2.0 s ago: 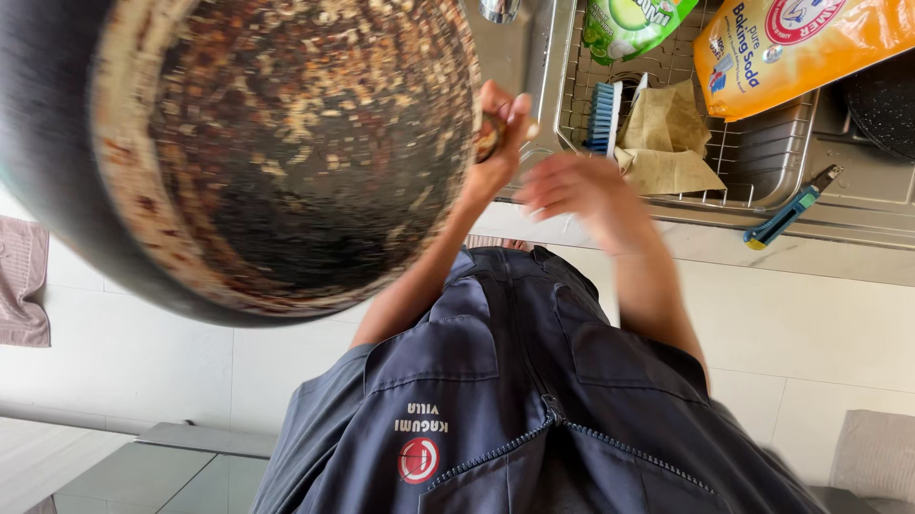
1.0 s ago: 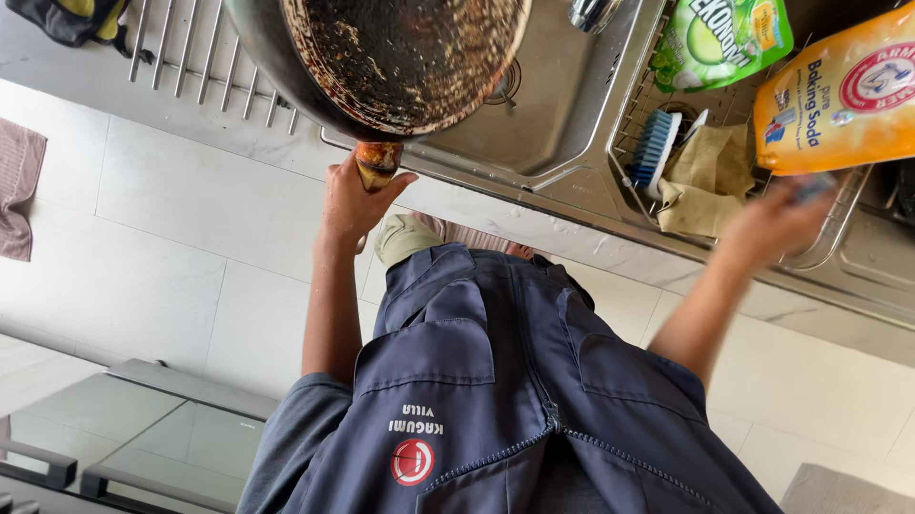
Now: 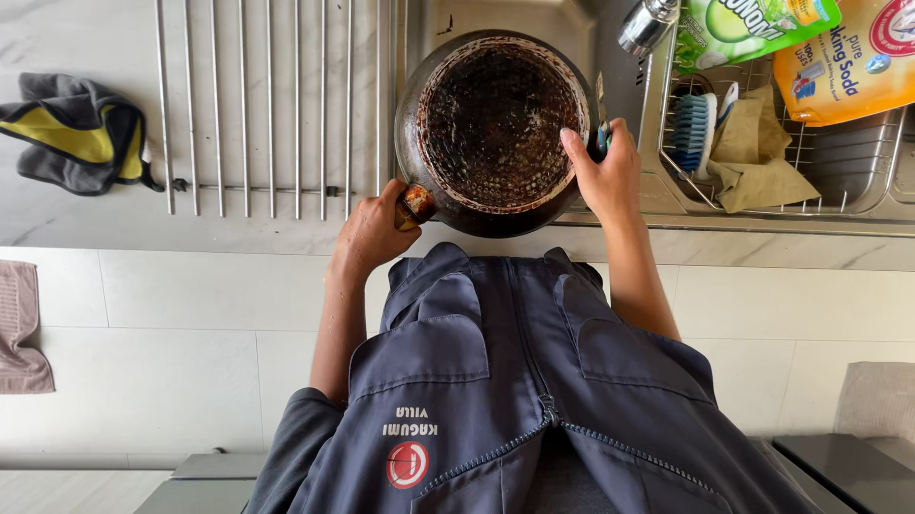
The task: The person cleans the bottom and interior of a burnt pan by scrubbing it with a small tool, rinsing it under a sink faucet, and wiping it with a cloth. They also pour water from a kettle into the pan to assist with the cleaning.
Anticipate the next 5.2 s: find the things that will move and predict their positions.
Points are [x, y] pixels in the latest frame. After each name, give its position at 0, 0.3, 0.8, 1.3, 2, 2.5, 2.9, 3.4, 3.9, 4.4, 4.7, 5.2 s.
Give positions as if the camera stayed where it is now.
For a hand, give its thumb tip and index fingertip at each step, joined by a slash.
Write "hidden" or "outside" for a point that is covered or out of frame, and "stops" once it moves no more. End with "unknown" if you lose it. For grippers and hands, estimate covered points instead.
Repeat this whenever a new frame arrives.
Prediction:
burnt frying pan with wooden handle: [495, 131] [509, 133] [534, 118] [542, 125] [529, 107] [538, 127] [532, 145] [472, 159] [389, 161] [376, 152] stops
blue utility knife: [602, 131] [608, 133] [639, 88] [639, 79] [630, 74] [640, 122] [633, 142] [568, 143] [475, 144] [454, 113] [450, 100] [452, 108]
left hand: [415, 227]/[402, 189] [427, 235]/[420, 194] [443, 194]/[434, 160] [494, 221]/[459, 189] [465, 191]/[434, 167] [457, 155]/[431, 138] [466, 85]/[452, 81] [392, 115]/[382, 105] [304, 123]/[298, 111] [288, 125]/[282, 119] [287, 131]/[280, 125] [296, 130]/[283, 115]
right hand: [564, 133]/[597, 145] [575, 132]/[603, 129] [600, 86]/[619, 90] [597, 83]/[628, 95] [598, 73]/[615, 90] [597, 119]/[627, 136] [590, 142]/[612, 157] [527, 145]/[564, 153] [448, 144]/[485, 150] [426, 122]/[467, 123] [423, 117]/[467, 114] [424, 120]/[465, 115]

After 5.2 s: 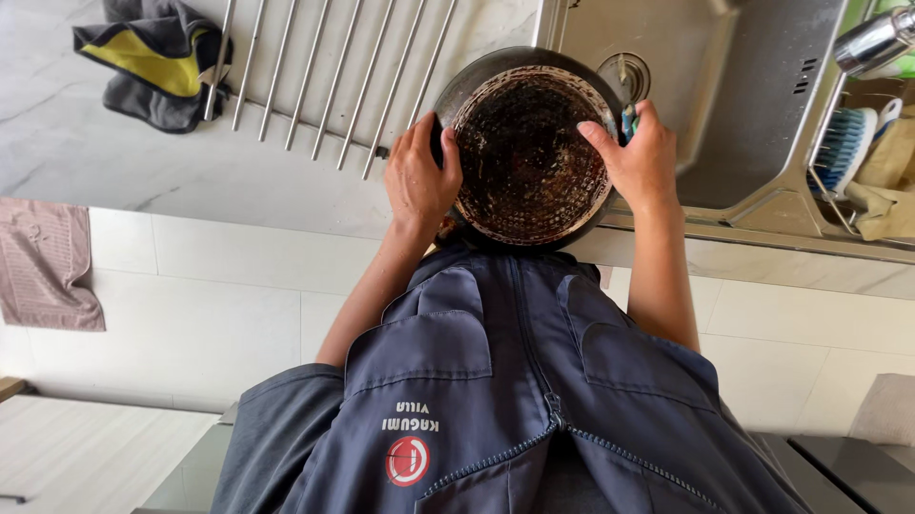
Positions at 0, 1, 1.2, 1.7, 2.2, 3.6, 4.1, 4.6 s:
blue utility knife: [629, 120] [572, 136] [563, 128] [568, 90] [561, 86] [570, 95] [571, 102] [570, 106]
left hand: [447, 127]/[431, 108] [526, 87]/[519, 84] [516, 80]/[515, 74] [491, 81]/[493, 79] [484, 79]/[488, 74] [486, 94]/[491, 84] [486, 98]/[492, 90] [489, 102]/[494, 92]
right hand: [582, 125]/[619, 121] [562, 137]/[563, 114] [550, 123]/[547, 102] [535, 86]/[527, 77] [525, 82]/[518, 75] [532, 94]/[521, 84] [532, 100]/[523, 93] [535, 103]/[526, 96]

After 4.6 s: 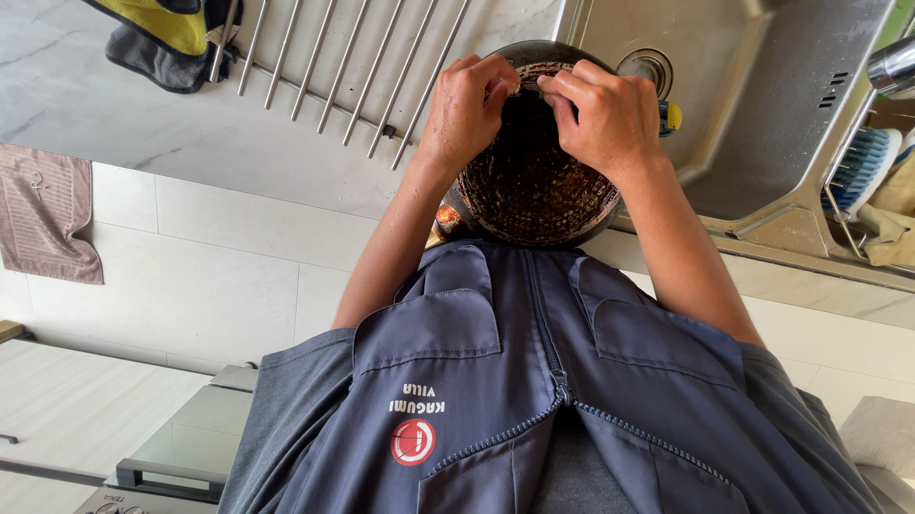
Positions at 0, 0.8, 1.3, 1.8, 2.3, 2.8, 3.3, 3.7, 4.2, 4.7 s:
burnt frying pan with wooden handle: [535, 150] [535, 150] [535, 150] [535, 150] [535, 150] [535, 150] [535, 150] [535, 150] [530, 137] [600, 131]
blue utility knife: [589, 99] [588, 102] [562, 97] [559, 99] [665, 114] [823, 218] [826, 242] [834, 265] stops
left hand: [505, 86]/[511, 75] [508, 79]/[509, 71] [493, 99]/[496, 78] [487, 106]/[488, 88] [515, 103]/[519, 93] [757, 181]/[761, 176] [794, 224]/[796, 214] [656, 170]/[671, 160] [428, 132]/[424, 159] [500, 94]/[480, 72]
right hand: [553, 92]/[544, 84] [549, 92]/[554, 84] [533, 95]/[548, 69] [535, 96]/[542, 75] [647, 98]/[651, 97] [804, 218]/[834, 200] [800, 227]/[835, 208] [775, 198]/[802, 183] [623, 107]/[625, 105] [706, 132]/[689, 144]

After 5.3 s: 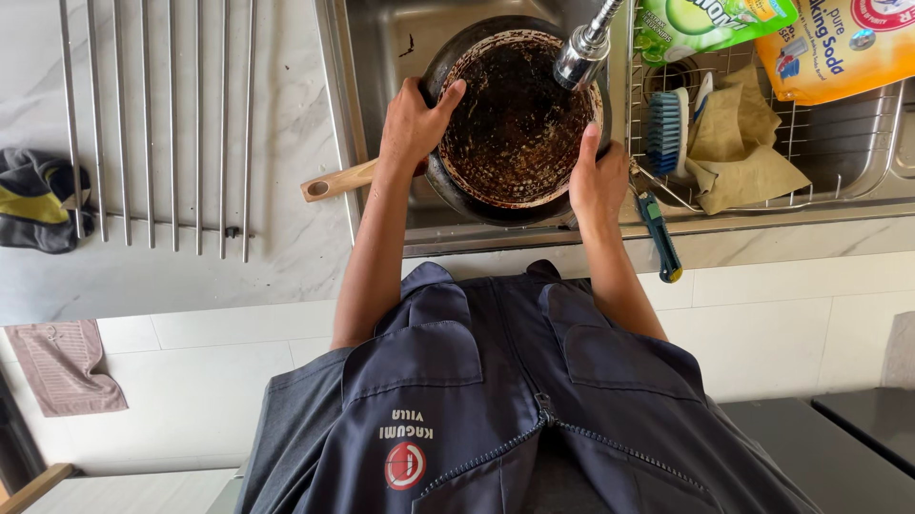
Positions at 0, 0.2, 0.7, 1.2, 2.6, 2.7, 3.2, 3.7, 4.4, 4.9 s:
burnt frying pan with wooden handle: [515, 121] [516, 121] [531, 126] [526, 126] [476, 97] stops
left hand: [464, 82]/[426, 95] [463, 81]/[427, 103] [481, 97]/[435, 104] [472, 116]/[431, 129] [625, 391]/[622, 383] [623, 433]/[622, 423] outside outside outside outside
right hand: [590, 125]/[602, 142] [584, 131]/[615, 138] [587, 137]/[624, 144] [589, 143]/[622, 150] [637, 428]/[637, 429] [629, 476]/[627, 476] outside outside outside outside

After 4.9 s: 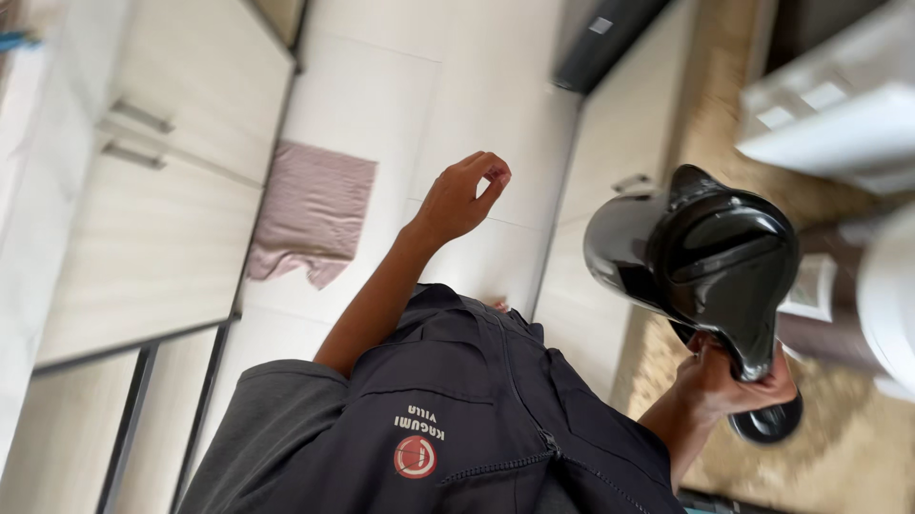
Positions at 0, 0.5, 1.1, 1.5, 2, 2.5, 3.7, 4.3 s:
black electric kettle: [696, 261] [261, 132] outside outside outside outside outside outside
left hand: [505, 176]/[502, 178] [83, 195]/[86, 196] outside outside outside outside outside outside
right hand: [721, 334]/[736, 326] [265, 140]/[266, 144] outside outside outside outside outside outside

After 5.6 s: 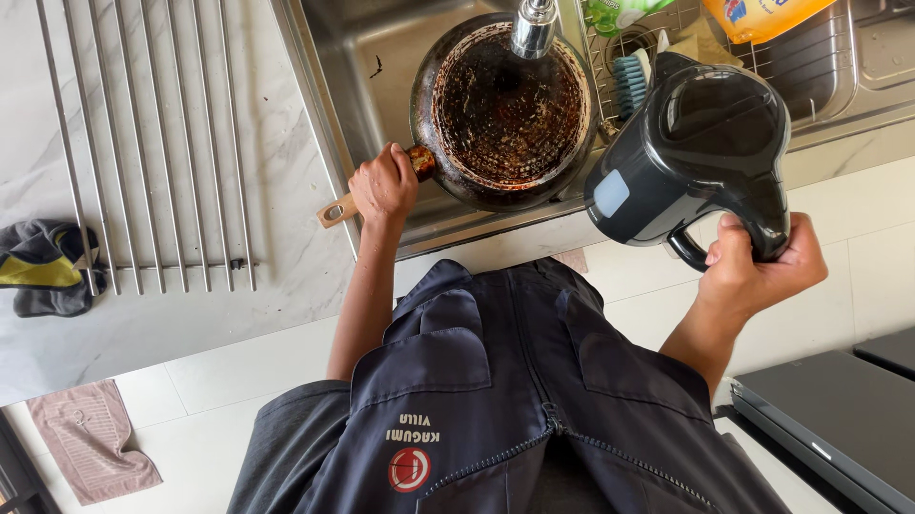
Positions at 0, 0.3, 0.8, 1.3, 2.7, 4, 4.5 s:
burnt frying pan with wooden handle: [503, 111] [506, 109] [507, 112] [545, 139] hidden hidden hidden
black electric kettle: [693, 154] [675, 154] [643, 171] [698, 244] outside outside outside
left hand: [395, 145]/[399, 163] [398, 143]/[399, 161] [399, 143]/[391, 131] [559, 211]/[565, 207] outside outside outside
right hand: [739, 217]/[738, 238] [724, 217]/[725, 232] [704, 234]/[716, 247] [762, 336]/[765, 356] outside outside outside

